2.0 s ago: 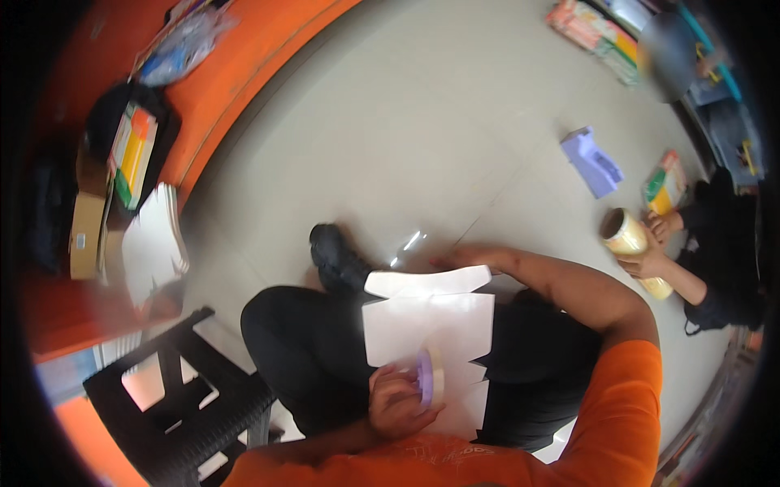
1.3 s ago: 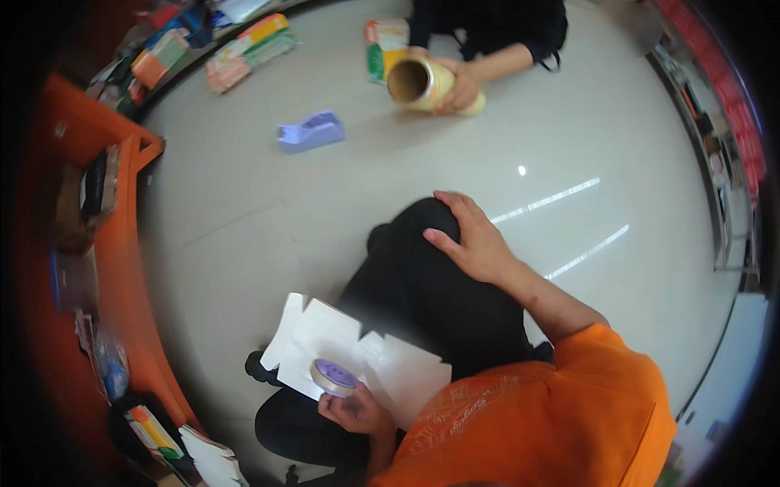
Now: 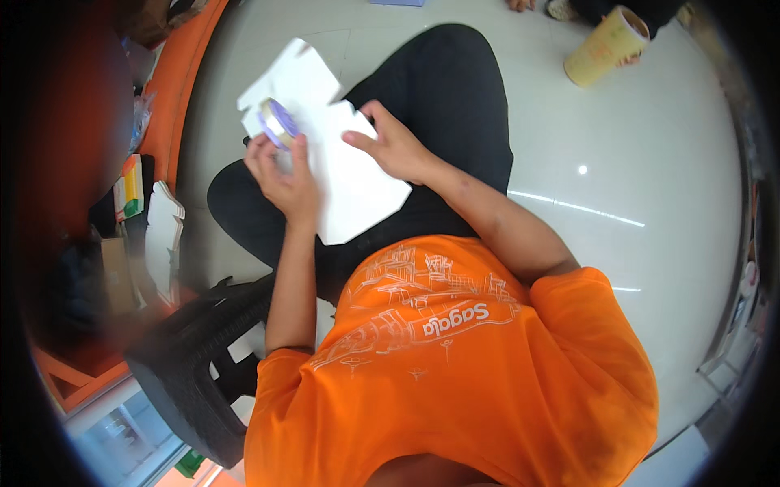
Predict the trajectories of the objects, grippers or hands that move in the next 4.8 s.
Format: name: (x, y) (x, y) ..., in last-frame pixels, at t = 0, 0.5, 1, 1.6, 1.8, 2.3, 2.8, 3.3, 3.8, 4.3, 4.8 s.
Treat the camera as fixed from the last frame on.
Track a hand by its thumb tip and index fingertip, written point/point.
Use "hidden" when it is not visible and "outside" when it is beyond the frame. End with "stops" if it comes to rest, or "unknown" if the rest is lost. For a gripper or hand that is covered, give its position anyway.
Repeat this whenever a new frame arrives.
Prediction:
stack of flat white cardboard box blanks: (327, 140) (284, 132) (219, 124) (346, 154) (343, 144) (337, 123) (345, 133) (343, 117) (335, 121) (323, 115) (321, 115)
clear tape roll with purple core: (279, 123) hidden hidden (325, 119) (341, 127) (365, 128) (363, 132) (362, 125) (363, 132) (349, 138) (348, 143)
black-handled scissors: hidden hidden (219, 105) (219, 105) (219, 105) (219, 105) (219, 105) (285, 89) (305, 85) stops

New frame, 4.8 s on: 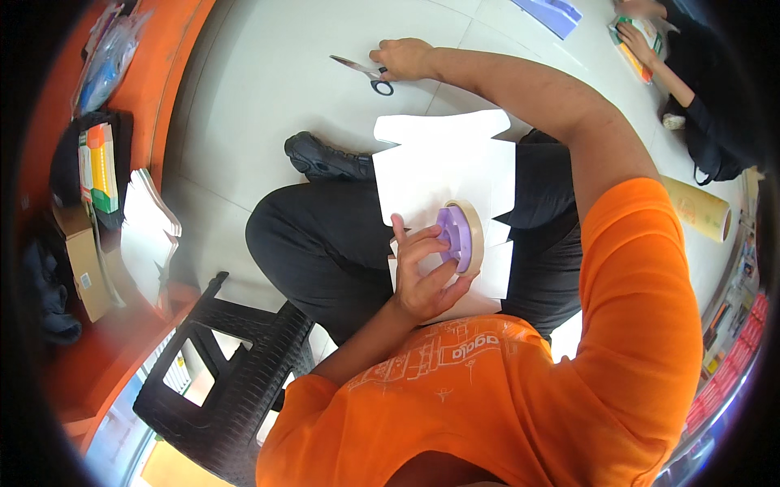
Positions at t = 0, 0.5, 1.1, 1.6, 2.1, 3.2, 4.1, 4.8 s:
stack of flat white cardboard box blanks: (445, 198) (447, 199) (445, 198) (444, 199) (446, 201) (449, 234) stops
clear tape roll with purple core: (459, 239) (455, 238) (457, 233) (458, 234) (455, 250) (223, 100) (547, 243) (543, 274)
black-handled scissors: (367, 72) (375, 71) (548, 119) (505, 151) (506, 67) (467, 66) (459, 151) (459, 151)
left hand: (467, 271)/(459, 265) (464, 274)/(459, 264) (467, 268)/(458, 257) (470, 269)/(461, 261) (470, 282)/(458, 279) (188, 177)/(179, 123) (533, 294)/(513, 271) (483, 209)/(481, 212)
right hand: (382, 75)/(382, 63) (399, 77)/(390, 66) (557, 119)/(559, 136) (528, 165)/(538, 165) (512, 79)/(532, 83) (487, 71)/(484, 64) (570, 257)/(574, 247) (560, 293)/(570, 283)

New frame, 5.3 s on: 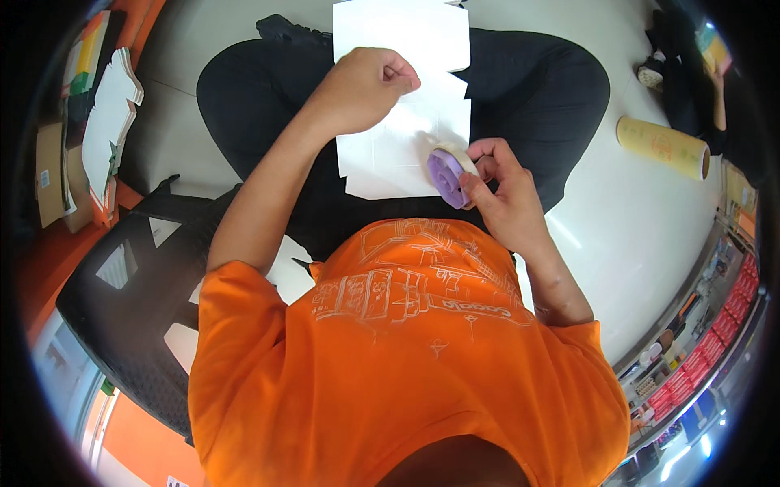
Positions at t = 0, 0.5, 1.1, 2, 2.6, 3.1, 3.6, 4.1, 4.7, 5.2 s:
stack of flat white cardboard box blanks: (408, 103) (404, 109) (399, 103) (416, 111) (421, 110) (420, 112) (413, 110) (405, 124) (407, 108) (418, 91)
clear tape roll with purple core: (452, 175) (453, 241) (447, 198) (480, 245) hidden hidden hidden hidden hidden hidden
left hand: (415, 84)/(408, 84) (388, 143)/(383, 140) (382, 134)/(376, 132) (406, 145)/(396, 135) (419, 152)/(412, 144) (420, 150)/(410, 144) (417, 163)/(418, 154) (393, 161)/(339, 125) (368, 128)/(363, 122) (366, 107)/(375, 109)
right hand: (463, 176)/(470, 162) (456, 189)/(474, 163) (442, 149)/(445, 141) (469, 197)/(482, 164) (436, 231)/(441, 225) (420, 235)/(424, 226) (412, 225)/(419, 225) (416, 227)/(421, 223) (430, 239)/(432, 197) (437, 220)/(446, 185)

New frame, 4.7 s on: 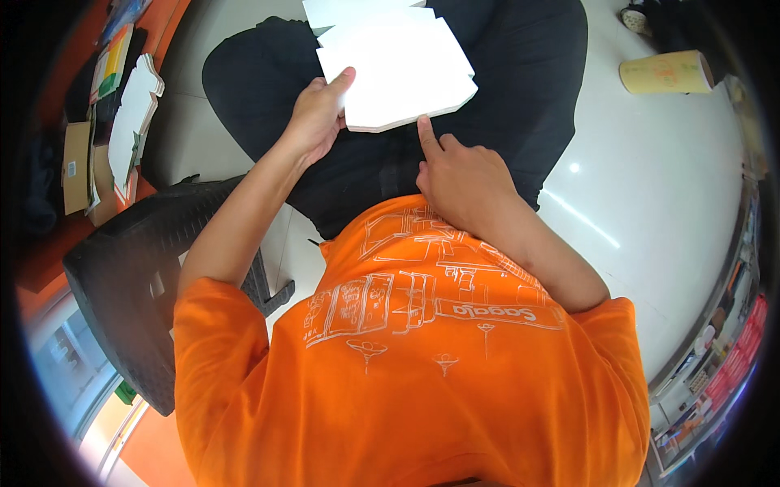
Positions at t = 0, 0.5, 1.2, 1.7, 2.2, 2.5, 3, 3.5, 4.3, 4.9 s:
stack of flat white cardboard box blanks: (390, 55) (392, 32) (392, 24) (391, 26) (389, 26) (389, 25) (394, 24) (400, 32) (366, 51) (356, 50)
clear tape roll with purple core: hidden hidden (433, 96) (417, 39) (417, 39) (417, 39) (417, 39) (433, 81) (407, 70) (392, 104)
black-handled scissors: hidden outside outside outside outside outside (465, 7) (558, 70) (462, 60) (451, 108)
left hand: (351, 67)/(353, 76) (342, 42)/(357, 53) (341, 31)/(357, 41) (335, 33)/(355, 46) (340, 30)/(363, 46) (340, 26)/(361, 47) (343, 20)/(364, 37) (345, 25)/(358, 37) (338, 28)/(348, 43) (339, 26)/(350, 42)
right hand: (432, 171)/(427, 128) (432, 140)/(426, 89) (418, 113)/(440, 90) (524, 19)/(525, 18) outside outside outside (605, 92)/(585, 53) (514, 71)/(510, 46) (509, 103)/(510, 92)

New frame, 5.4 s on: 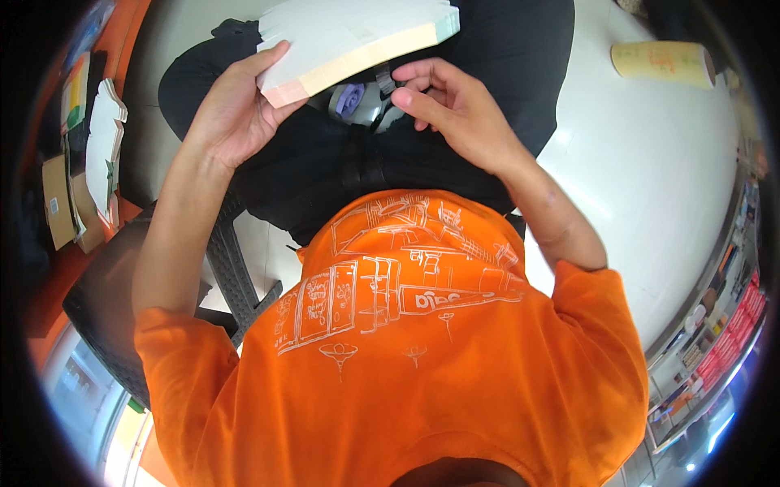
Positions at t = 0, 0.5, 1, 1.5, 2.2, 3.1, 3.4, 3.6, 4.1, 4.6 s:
stack of flat white cardboard box blanks: (351, 39) (351, 33) (346, 33) (344, 31) outside outside stops
clear tape roll with purple core: (350, 100) (350, 100) (350, 100) (350, 100) (350, 100) (371, 107) (377, 110) (382, 111) (279, 73) (172, 102)
left hand: (281, 42)/(303, 49) (287, 44)/(311, 54) (295, 50)/(320, 57) (306, 61)/(312, 65) outside (376, 118)/(372, 104) (372, 127)/(367, 108) (379, 123)/(372, 98) (311, 87)/(254, 26) (133, 154)/(126, 97)
right hand: (403, 98)/(395, 86) (380, 78)/(373, 85) (387, 59)/(370, 64) (390, 65)/(378, 62) outside (590, 4)/(585, 10) outside (509, 4)/outside (332, 86)/(327, 22) (209, 46)/(211, 36)

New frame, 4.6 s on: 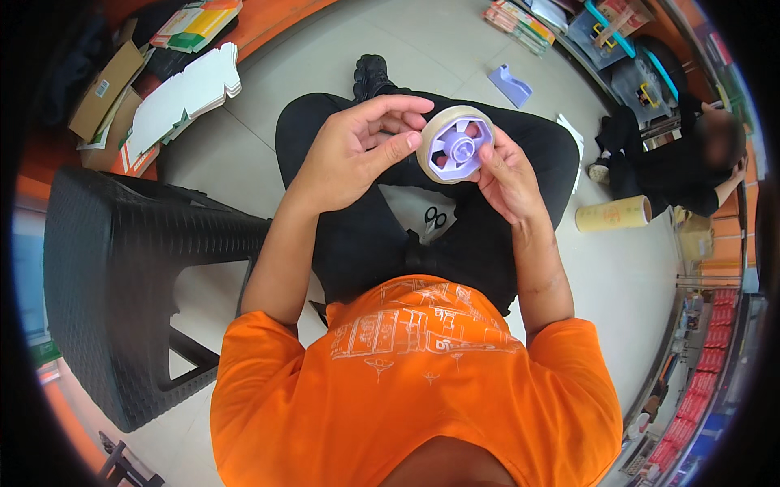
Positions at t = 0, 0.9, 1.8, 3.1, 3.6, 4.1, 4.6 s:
clear tape roll with purple core: (456, 145) (461, 152) (464, 133) (427, 107) (397, 71) (412, 57) (395, 11)
black-handled scissors: (433, 223) (433, 223) (433, 223) (433, 223) (446, 203) (465, 173) (444, 13)
left hand: (418, 142)/(428, 110) (436, 154)/(434, 134) (446, 123)/(449, 108) (432, 60)/(412, 64) (394, 25)/(379, 25) outside outside
right hand: (484, 140)/(461, 127) (482, 119)/(451, 128) (467, 109)/(445, 120) (435, 186)/(426, 190) (422, 226)/(418, 223) (480, 180)/(483, 180) (379, 29)/(425, 23)

